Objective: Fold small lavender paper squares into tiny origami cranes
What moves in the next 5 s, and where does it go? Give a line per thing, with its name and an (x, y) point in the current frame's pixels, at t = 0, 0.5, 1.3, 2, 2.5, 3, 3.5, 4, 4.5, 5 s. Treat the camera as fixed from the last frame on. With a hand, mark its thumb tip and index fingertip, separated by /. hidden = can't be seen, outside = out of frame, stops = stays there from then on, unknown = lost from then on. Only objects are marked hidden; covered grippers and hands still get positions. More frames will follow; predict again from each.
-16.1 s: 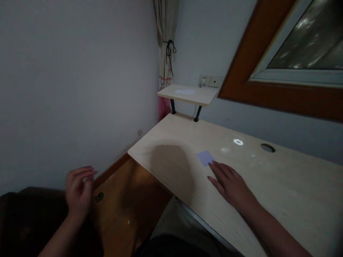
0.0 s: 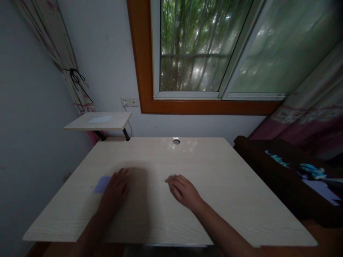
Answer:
left hand: (126, 186)/(131, 176) (125, 185)/(129, 176) (123, 183)/(125, 175) (127, 186)/(130, 175) (160, 191)/(164, 173) stops
right hand: (173, 186)/(167, 184) (176, 185)/(169, 179) (179, 179)/(175, 179) (179, 178)/(175, 177) (173, 195)/(170, 174) (165, 193)/(163, 172) stops

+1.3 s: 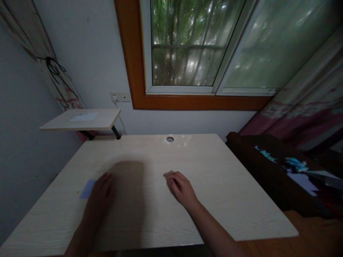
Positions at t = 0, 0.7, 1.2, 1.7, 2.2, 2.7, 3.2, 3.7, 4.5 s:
left hand: (113, 186)/(115, 177) (117, 189)/(121, 176) (152, 193)/(156, 174) stops
right hand: (172, 179)/(167, 179) (171, 179)/(167, 178) (165, 196)/(162, 175) (158, 194)/(156, 172) stops

